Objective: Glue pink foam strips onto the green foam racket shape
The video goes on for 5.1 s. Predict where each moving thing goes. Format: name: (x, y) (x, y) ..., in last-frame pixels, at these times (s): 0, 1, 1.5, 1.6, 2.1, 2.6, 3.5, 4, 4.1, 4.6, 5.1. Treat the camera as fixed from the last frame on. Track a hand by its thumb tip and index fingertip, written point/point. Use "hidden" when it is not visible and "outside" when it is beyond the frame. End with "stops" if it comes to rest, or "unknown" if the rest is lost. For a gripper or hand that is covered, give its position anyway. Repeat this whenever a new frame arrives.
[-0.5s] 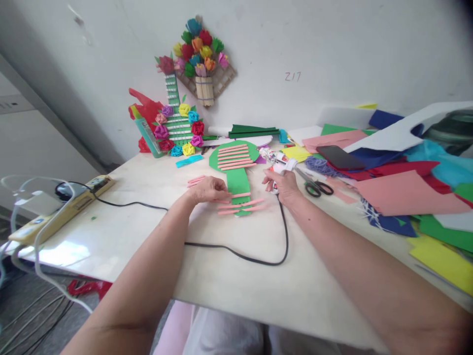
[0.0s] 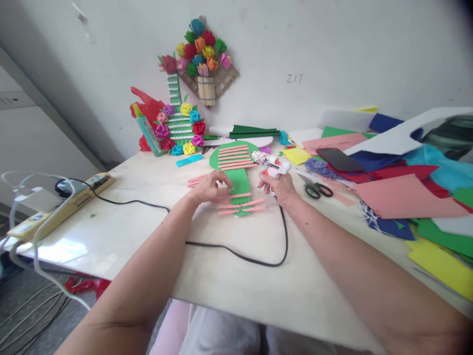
white hot glue gun: (271, 164) (262, 168) (259, 168) (259, 168) (257, 170) (257, 170) (272, 164) (266, 165) (263, 166) (254, 174) (253, 174)
left hand: (228, 191)/(230, 189) (230, 194)/(242, 196) (239, 190)/(240, 182) (240, 190)/(240, 179) (239, 193)/(237, 178) (241, 193)/(238, 179) (235, 191)/(230, 192) (237, 195)/(230, 194) stops
right hand: (261, 175)/(262, 176) (255, 181)/(255, 177) (254, 182)/(252, 178) (253, 183)/(252, 178) (251, 183)/(251, 181) (250, 184)/(250, 181) (261, 175)/(262, 175) (256, 181)/(258, 177) (255, 182)/(256, 178) (248, 194)/(249, 185) (248, 195)/(250, 187)

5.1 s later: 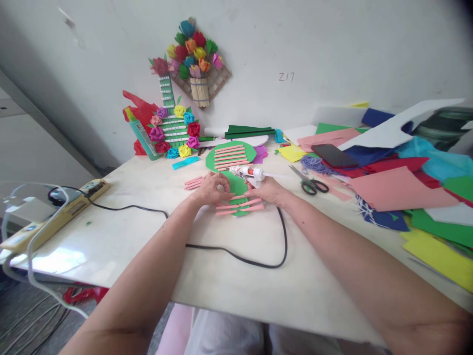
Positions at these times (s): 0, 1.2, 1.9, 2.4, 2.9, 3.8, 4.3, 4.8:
white hot glue gun: (249, 174) (249, 174) (254, 170) (257, 166) (267, 162) (272, 159) (262, 154) (262, 154)
pink foam strip: hidden hidden hidden hidden hidden (216, 177) (234, 175) (242, 179)
left hand: (233, 196)/(227, 195) (233, 198)/(226, 197) (228, 191)/(224, 193) (223, 180)/(216, 182) (224, 185)/(218, 187) (211, 186)/(211, 182) (231, 183)/(225, 176) (238, 180)/(238, 186)
right hand: (245, 195)/(246, 186) (246, 195)/(247, 187) (247, 188)/(249, 182) (249, 181)/(251, 178) (256, 174)/(259, 174) (261, 171)/(263, 170) (248, 169)/(253, 162) (247, 169)/(254, 165)

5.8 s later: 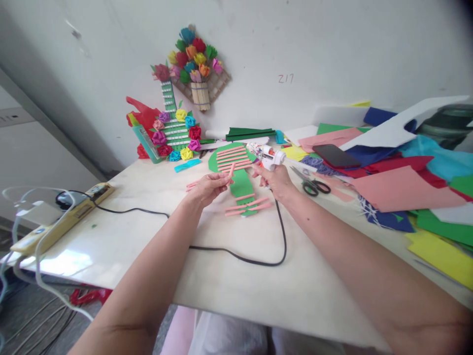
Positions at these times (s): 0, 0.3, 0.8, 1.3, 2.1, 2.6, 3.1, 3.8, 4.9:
white hot glue gun: (267, 155) (261, 162) (254, 169) (254, 170) (255, 170) (257, 169) (253, 172) stops
right hand: (253, 166)/(256, 168) (253, 172)/(256, 177) (249, 180)/(251, 180) (249, 180)/(250, 178) (248, 179)/(252, 179) (250, 177)/(251, 177) (246, 181)/(249, 180) stops

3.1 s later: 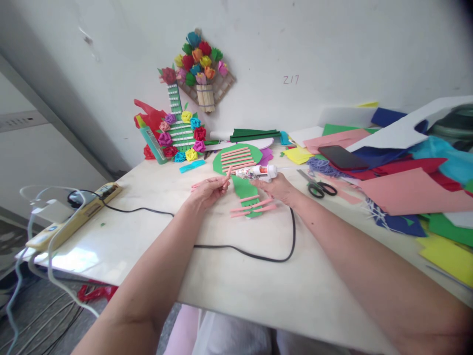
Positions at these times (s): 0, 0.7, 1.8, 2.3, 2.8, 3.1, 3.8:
white hot glue gun: (258, 173) (258, 172) (257, 173) (255, 175) (253, 177) (252, 179) (292, 151)
right hand: (251, 182)/(253, 181) (251, 181)/(254, 181) (251, 184)/(252, 181) (250, 186)/(250, 180) (249, 189)/(248, 182) (248, 191)/(248, 184) (283, 154)/(281, 161)

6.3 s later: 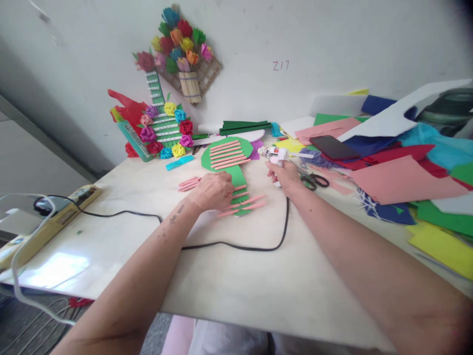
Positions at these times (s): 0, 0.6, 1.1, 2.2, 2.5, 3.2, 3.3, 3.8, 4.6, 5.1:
white hot glue gun: (274, 156) (273, 155) (260, 158) (250, 168) (249, 168) (248, 170) (248, 170) (247, 170) (249, 168) (256, 164)
left hand: (230, 192)/(231, 195) (224, 182)/(222, 178) (228, 188)/(222, 183) (234, 186)/(226, 170) (235, 187)/(227, 169) (235, 187)/(227, 167) (233, 186)/(227, 167) (232, 185)/(225, 167) (235, 183)/(225, 166) (241, 193)/(233, 167)
right hand: (267, 164)/(270, 167) (266, 163)/(269, 167) (253, 172)/(256, 170) (243, 182)/(248, 174) (244, 183)/(248, 174) (244, 185)/(248, 176) (244, 184)/(248, 176) (244, 184)/(249, 175) (244, 179)/(250, 174) (249, 173)/(251, 174)

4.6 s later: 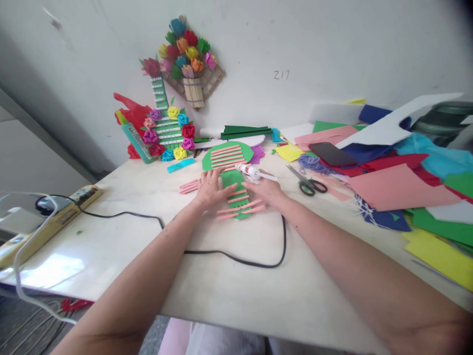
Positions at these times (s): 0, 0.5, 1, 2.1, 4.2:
white hot glue gun: (249, 173) (256, 168) (271, 161) (273, 161) hidden
left hand: (236, 187)/(226, 170) (241, 196)/(234, 171) (237, 190)/(228, 170) (241, 190)/(230, 168) (218, 182)/(218, 181)
right hand: (244, 183)/(250, 179) (249, 177)/(251, 178) (261, 169)/(263, 174) (262, 169)/(264, 172) unknown

